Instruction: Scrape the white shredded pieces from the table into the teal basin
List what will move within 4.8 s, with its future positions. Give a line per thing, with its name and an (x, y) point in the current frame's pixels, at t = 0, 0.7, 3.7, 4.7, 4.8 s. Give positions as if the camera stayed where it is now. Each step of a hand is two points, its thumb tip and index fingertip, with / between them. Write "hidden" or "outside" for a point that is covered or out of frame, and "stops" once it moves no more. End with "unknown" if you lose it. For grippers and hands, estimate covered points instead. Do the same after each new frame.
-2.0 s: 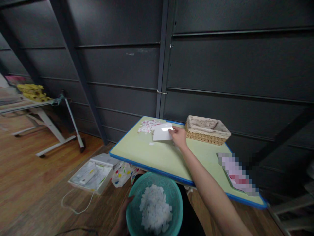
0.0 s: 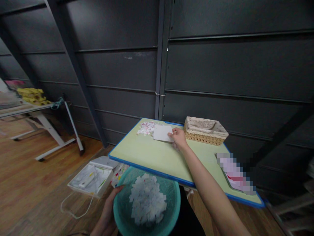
white plastic scraper card: (163, 133) (155, 136) (156, 134) (157, 138) (157, 139)
teal plastic basin: (147, 201) (147, 202) (157, 206) (146, 198) (146, 198)
left hand: (126, 188)/(126, 189) (128, 188)/(128, 190) (136, 197)/(141, 196) (126, 189)/(126, 189) (126, 189)/(126, 190)
right hand: (169, 134)/(170, 133) (160, 141)/(160, 140) (163, 134)/(164, 137) unknown

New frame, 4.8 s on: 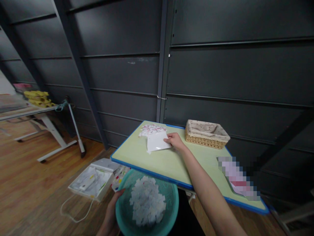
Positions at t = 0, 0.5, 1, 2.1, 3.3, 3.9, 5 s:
white plastic scraper card: (158, 142) (160, 141) (158, 142) (158, 153) (164, 133) (165, 134) (163, 138)
teal plastic basin: (147, 202) (147, 202) (147, 202) (148, 203) hidden (154, 212) (154, 212)
right hand: (164, 140)/(168, 141) (166, 140)/(169, 141) (164, 141)/(168, 142) (164, 149)/(163, 148) (171, 133)/(170, 130) (172, 133)/(170, 132) (170, 133)/(168, 133)

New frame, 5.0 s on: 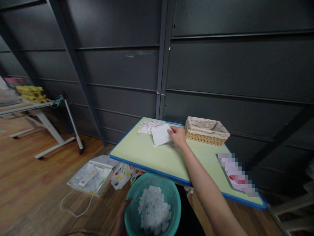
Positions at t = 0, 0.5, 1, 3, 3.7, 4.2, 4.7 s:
white plastic scraper card: (162, 134) (165, 130) (162, 132) (165, 130) (166, 129) (165, 130) (162, 132)
right hand: (170, 130)/(167, 129) (173, 128)/(171, 127) (170, 129)/(169, 127) (172, 129)/(171, 127) (174, 128)/(173, 127) (172, 128)/(171, 127) (170, 128)/(167, 127)

